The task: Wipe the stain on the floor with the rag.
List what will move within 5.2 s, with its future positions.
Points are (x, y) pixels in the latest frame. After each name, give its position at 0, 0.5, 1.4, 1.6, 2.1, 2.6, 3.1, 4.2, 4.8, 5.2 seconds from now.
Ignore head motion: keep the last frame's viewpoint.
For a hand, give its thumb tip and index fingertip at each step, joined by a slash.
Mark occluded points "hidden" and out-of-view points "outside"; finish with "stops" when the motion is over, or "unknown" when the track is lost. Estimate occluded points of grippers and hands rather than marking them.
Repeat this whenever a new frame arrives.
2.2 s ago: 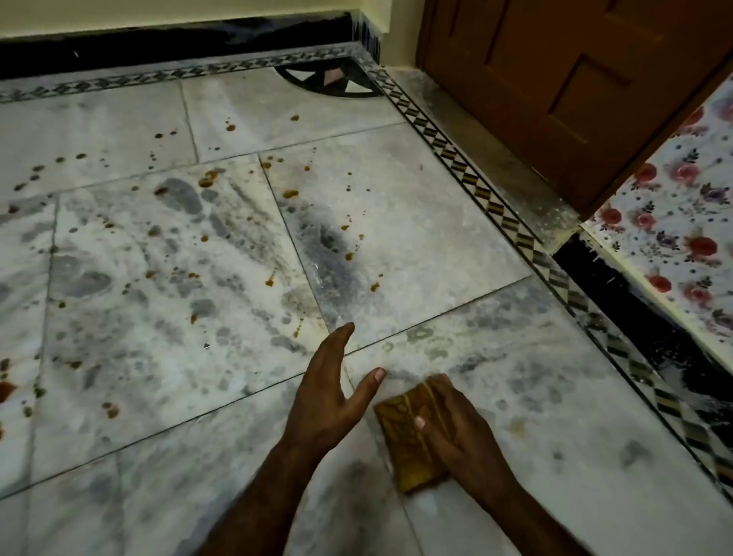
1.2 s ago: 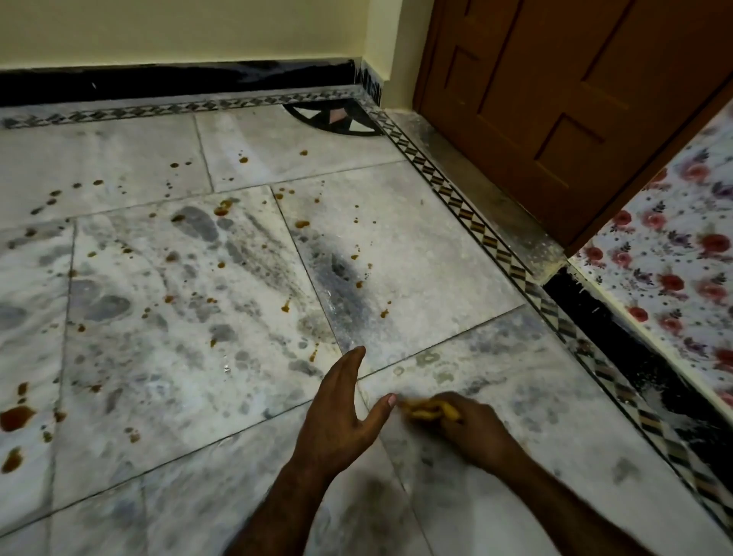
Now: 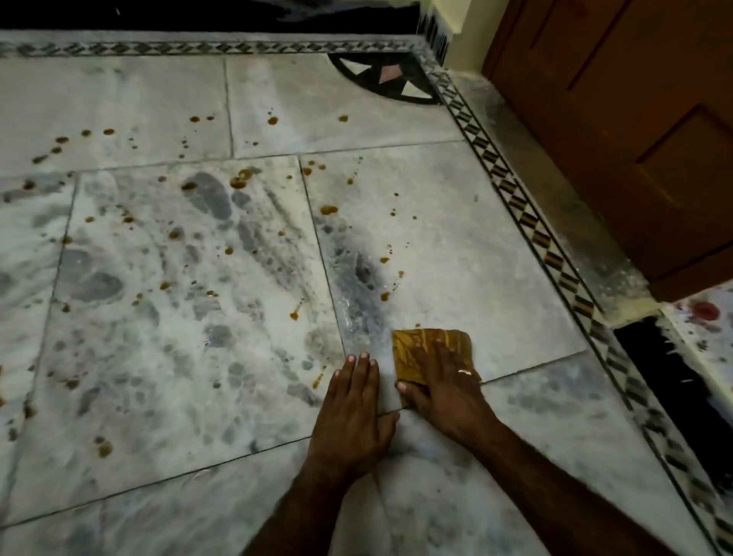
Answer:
yellow patterned rag: (434, 355) (428, 335) (390, 363) (381, 366) (314, 369) (287, 370) (236, 337) (148, 389) (118, 389) (88, 346)
left hand: (396, 411)/(372, 365) (397, 419)/(370, 376) (374, 433)/(345, 393) (334, 438)/(292, 399) (287, 450)/(240, 416) (229, 423)/(184, 400) (218, 423)/(167, 394) (139, 455)/(63, 427) (42, 459)/outside outside
right hand: (399, 383)/(417, 344) (397, 350)/(411, 322) (378, 394)/(371, 359) (358, 393)/(359, 352) (299, 409)/(291, 366) (286, 412)/(267, 372) (228, 374)/(219, 332) (141, 434)/(119, 392) (127, 433)/(92, 406) (82, 387)/(62, 350)

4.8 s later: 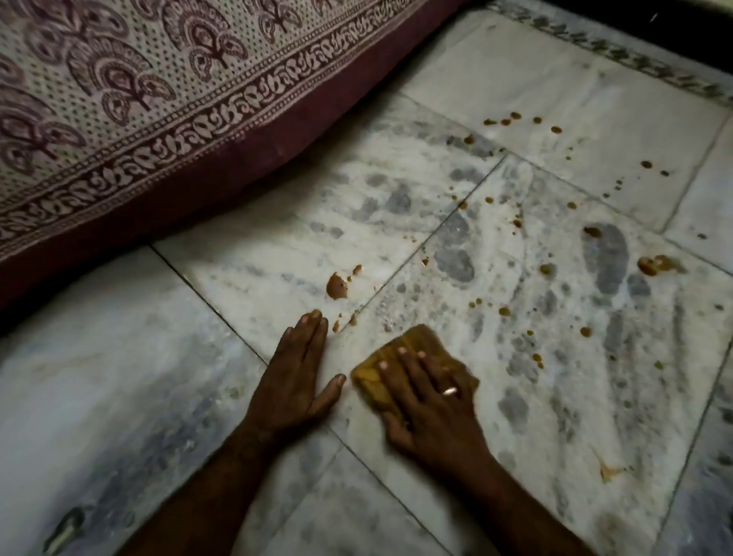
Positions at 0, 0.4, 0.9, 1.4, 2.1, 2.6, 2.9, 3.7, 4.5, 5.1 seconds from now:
yellow patterned rag: (413, 373) (423, 316) (336, 343) (401, 323) (512, 319) (543, 423) (617, 451) outside outside outside
left hand: (341, 373)/(323, 320) (316, 327)/(295, 284) (292, 292)/(298, 262) (333, 315)/(313, 270) (397, 359)/(377, 310) (470, 412)/(461, 364) (507, 448)/(487, 385) (575, 484)/(555, 416) (636, 515)/(601, 443) (635, 513)/(602, 440)
right hand: (391, 414)/(389, 365) (395, 343)/(404, 299) (310, 390)/(303, 344) (388, 362)/(382, 321) (480, 338)/(494, 300) (514, 454)/(521, 407) (575, 470)/(592, 422) outside outside outside

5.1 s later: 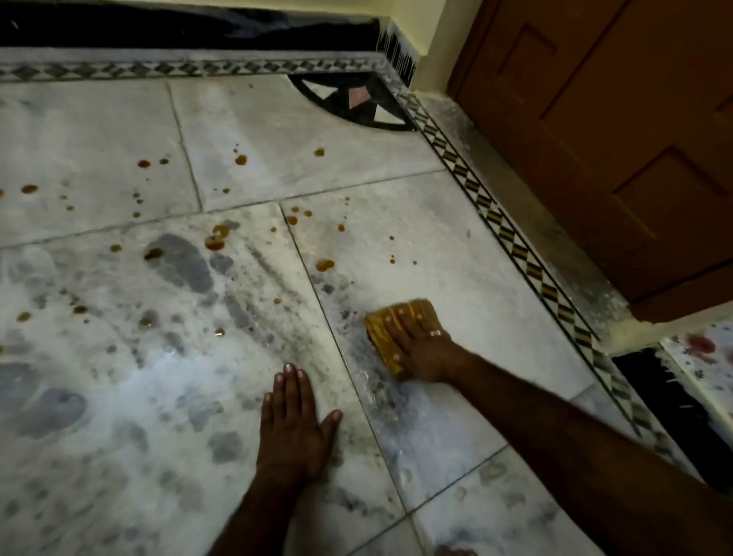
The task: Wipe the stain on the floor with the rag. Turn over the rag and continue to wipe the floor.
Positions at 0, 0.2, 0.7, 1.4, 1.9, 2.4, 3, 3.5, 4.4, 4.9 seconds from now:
yellow patterned rag: (404, 336) (399, 340) (412, 304) (402, 258) (383, 268) (389, 270) (395, 260) (392, 256) (406, 257) (414, 269)
left hand: (333, 403)/(297, 375) (338, 405)/(300, 371) (360, 358)/(325, 327) (365, 350)/(326, 321) (365, 349)/(326, 321) (373, 275)/(363, 273) (399, 266)/(392, 261) (392, 253)/(394, 230) (386, 251)/(355, 232) (393, 250)/(381, 252)
right hand: (389, 353)/(384, 317) (389, 364)/(379, 334) (404, 327)/(398, 296) (378, 279)/(384, 250) (361, 304)/(366, 264) (391, 263)/(382, 265) (382, 193)/(383, 211) (416, 219)/(396, 259) (432, 246)/(428, 221) (428, 237)/(433, 224)

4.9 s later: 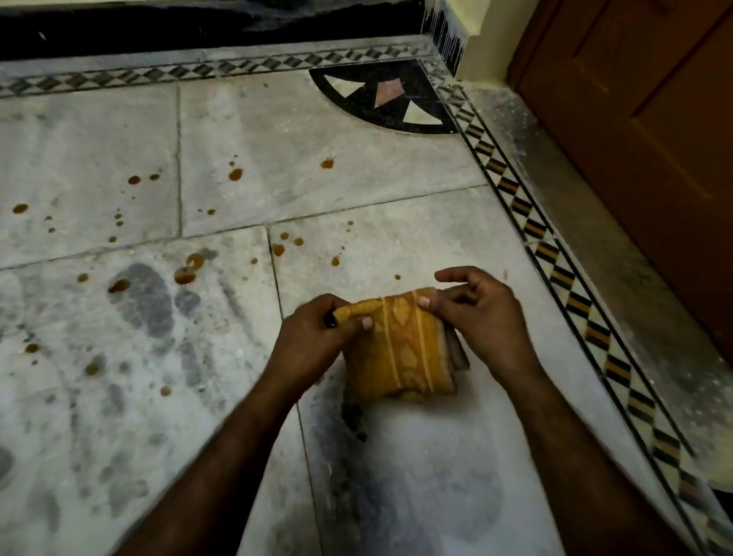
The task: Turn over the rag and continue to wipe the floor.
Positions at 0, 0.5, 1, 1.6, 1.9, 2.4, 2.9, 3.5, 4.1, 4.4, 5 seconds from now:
yellow patterned rag: (399, 345) (405, 322) (394, 286) (331, 313) (338, 268) (318, 262) (296, 267) (214, 258) (170, 354) (150, 362) (123, 400)
left hand: (370, 318)/(358, 315) (333, 369)/(305, 335) (315, 337)/(281, 307) (290, 348)/(264, 318) (289, 345)/(264, 312) (296, 342)/(264, 312) (293, 341)/(247, 316) (246, 386)/(191, 362) (157, 418)/(101, 392) (112, 447)/(66, 428) (74, 473)/(13, 458)
right hand: (423, 301)/(434, 281) (376, 336)/(395, 303) (365, 302)/(381, 271) (307, 349)/(302, 308) (308, 288)/(313, 253) (294, 287)/(294, 254) (278, 291)/(272, 258) (181, 281)/(177, 244) (159, 395)/(129, 367) (134, 401)/(106, 367) (119, 437)/(80, 411)

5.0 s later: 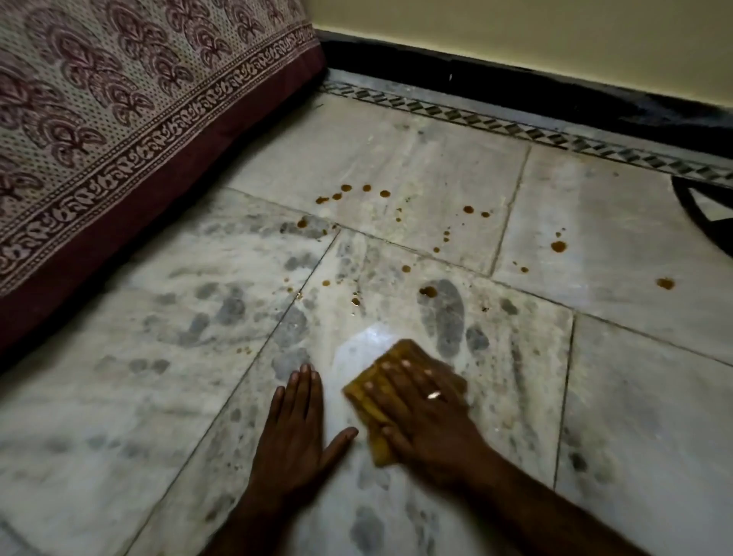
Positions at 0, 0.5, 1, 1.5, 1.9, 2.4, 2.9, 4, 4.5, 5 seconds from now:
yellow patterned rag: (404, 395) (430, 367) (477, 369) (457, 367) (438, 374) (415, 339) (385, 294) (317, 282) (316, 303) (358, 230)
left hand: (347, 426)/(313, 378) (338, 431)/(310, 380) (392, 410)/(361, 364) (393, 411)/(361, 367) (390, 403)/(367, 356) (380, 395)/(361, 353) (361, 393)/(331, 350) (263, 365)/(222, 322) (232, 342)/(202, 316) (263, 297)/(233, 275)
right hand: (388, 423)/(374, 381) (412, 389)/(403, 353) (457, 390)/(453, 349) (441, 386)/(434, 351) (428, 410)/(420, 359) (395, 365)/(398, 325) (363, 316)/(367, 282) (298, 307)/(294, 272) (302, 334)/(294, 302) (339, 247)/(341, 214)

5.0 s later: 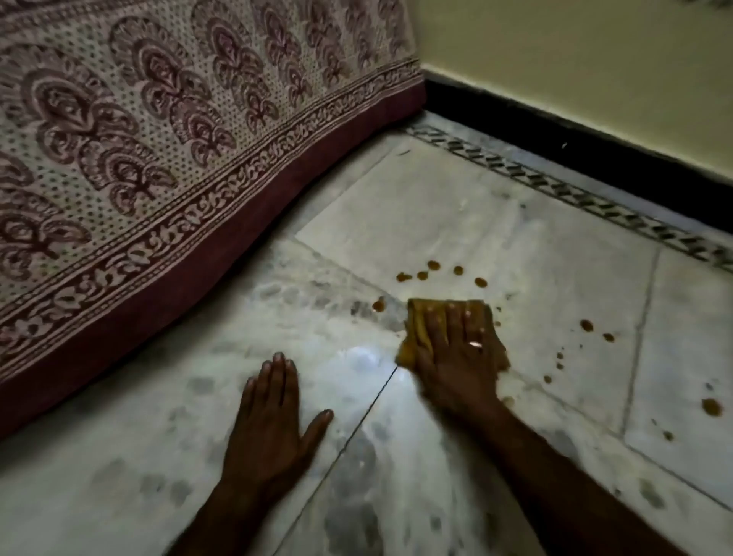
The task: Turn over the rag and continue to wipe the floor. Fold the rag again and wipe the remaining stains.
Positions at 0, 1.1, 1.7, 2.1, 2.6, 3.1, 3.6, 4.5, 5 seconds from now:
yellow patterned rag: (451, 336) (515, 451) (671, 510) outside outside outside outside outside outside
left hand: (323, 409)/(286, 364) (393, 421)/(363, 376) (477, 459)/(445, 402) (541, 498)/(501, 430) (607, 519)/(559, 446) (655, 528)/(617, 465) (663, 530)/(603, 489) outside outside
right hand: (424, 352)/(431, 308) (488, 478)/(488, 426) (633, 515)/(637, 462) (721, 541)/(723, 493) outside outside outside outside outside

